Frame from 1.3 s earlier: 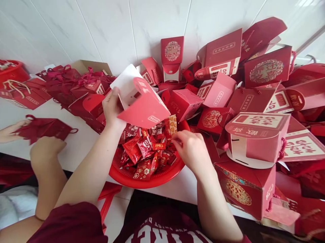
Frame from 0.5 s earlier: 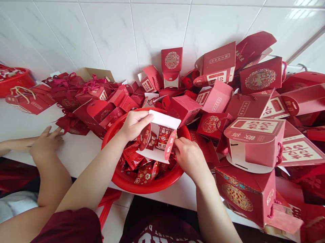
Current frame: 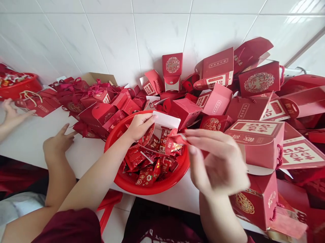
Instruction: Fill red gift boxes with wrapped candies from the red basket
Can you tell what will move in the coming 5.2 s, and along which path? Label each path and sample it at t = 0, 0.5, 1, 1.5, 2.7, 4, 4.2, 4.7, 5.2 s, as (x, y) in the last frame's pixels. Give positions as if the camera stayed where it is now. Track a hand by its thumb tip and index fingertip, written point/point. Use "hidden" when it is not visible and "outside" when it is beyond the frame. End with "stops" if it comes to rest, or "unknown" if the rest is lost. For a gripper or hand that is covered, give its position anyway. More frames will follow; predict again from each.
red gift box with double-happiness label: (160, 135) (159, 143) (160, 144) (162, 141) (159, 138) (167, 134) (166, 134) (167, 137) (167, 138)
left hand: (158, 116)/(159, 123) (163, 130)/(164, 123) (150, 127)/(153, 131) (160, 126)/(157, 131) (162, 126)/(164, 122) (161, 135)/(168, 125) (161, 133)/(168, 123) (163, 137)/(173, 124) (163, 138)/(171, 125)
right hand: (187, 143)/(183, 139) (154, 169)/(156, 145) (167, 161)/(178, 150) (170, 146)/(182, 125) (160, 151)/(160, 134) (166, 145)/(173, 128) (167, 145)/(173, 128) (169, 146)/(173, 130) (169, 147)/(170, 133)

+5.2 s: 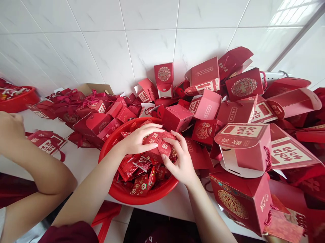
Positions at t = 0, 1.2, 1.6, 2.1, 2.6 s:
red gift box with double-happiness label: (160, 145) (166, 152) (161, 137) (120, 79) (123, 86)
left hand: (157, 145)/(165, 132) (163, 164)/(177, 134) (163, 150)/(164, 116) (125, 73)/(111, 62) (124, 75)/(111, 74)
right hand: (163, 154)/(164, 140) (173, 166)/(180, 144) (184, 183)/(185, 174) (182, 185)/(179, 177) (180, 185)/(177, 177)

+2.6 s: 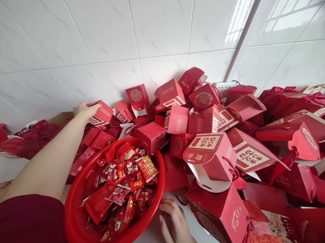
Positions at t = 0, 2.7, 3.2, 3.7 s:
red gift box with double-happiness label: (101, 113) (108, 126) stops
red gift box with red cord handles: hidden hidden (96, 103) (112, 76)

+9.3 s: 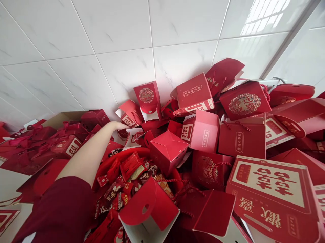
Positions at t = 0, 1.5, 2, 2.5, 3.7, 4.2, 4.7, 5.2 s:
red gift box with red cord handles: (148, 213) (148, 213) (148, 213) (148, 213) (148, 213) (146, 226) (126, 191) (129, 180)
large red gift box with gold emblem on rounded flap: (208, 217) (208, 217) (208, 217) (208, 217) (208, 217) (208, 217) (210, 234) (185, 146)
small red gift box with gold cord handles: hidden hidden (104, 112) (139, 103) (153, 131) stops

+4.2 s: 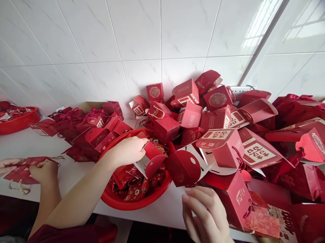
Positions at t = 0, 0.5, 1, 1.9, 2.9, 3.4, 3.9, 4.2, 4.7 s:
red gift box with red cord handles: (150, 159) (140, 140) (140, 140) (145, 142) (140, 135) (130, 127) (135, 133) (130, 129) (144, 149)
large red gift box with gold emblem on rounded flap: (187, 165) (185, 166) (175, 116) (177, 109) stops
yellow and red snack packet: (160, 148) (160, 148) (160, 148) (160, 148) (160, 148) (160, 148) (159, 146) (158, 144) (151, 132)
left hand: (142, 149)/(149, 148) (130, 135)/(135, 126) (134, 141)/(133, 132) (138, 136)/(135, 139) (134, 141)/(133, 118) (123, 124)/(123, 120) (128, 128)/(129, 124) (118, 123)/(127, 123) (142, 139)/(147, 136)
right hand: (188, 203)/(182, 198) (188, 167)/(195, 152) (183, 115)/(179, 107) (145, 144)/(152, 130) (158, 133)/(154, 134) (154, 142)/(153, 140) (161, 153)/(159, 151) (157, 146)/(155, 147) (160, 134)/(157, 132)

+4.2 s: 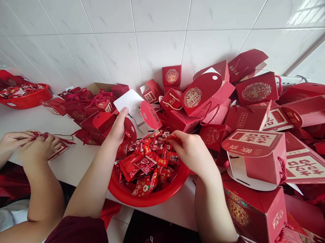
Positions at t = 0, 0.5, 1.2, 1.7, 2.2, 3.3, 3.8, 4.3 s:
red gift box with red cord handles: (140, 116) (154, 140) (156, 139) (141, 126) hidden hidden (141, 124) (143, 125)
yellow and red snack packet: (172, 138) (168, 124) (157, 143) hidden hidden hidden hidden hidden
left hand: (126, 108)/(136, 109) (153, 129)/(158, 126) (151, 134)/(161, 126) (129, 112)/(134, 110) unknown
right hand: (171, 140)/(168, 141) (182, 129)/(178, 125) (171, 130)/(164, 127) (181, 131)/(175, 130) (175, 143)/(169, 145) (168, 146)/(167, 150) (163, 150)/(164, 152) (159, 158)/(157, 152)

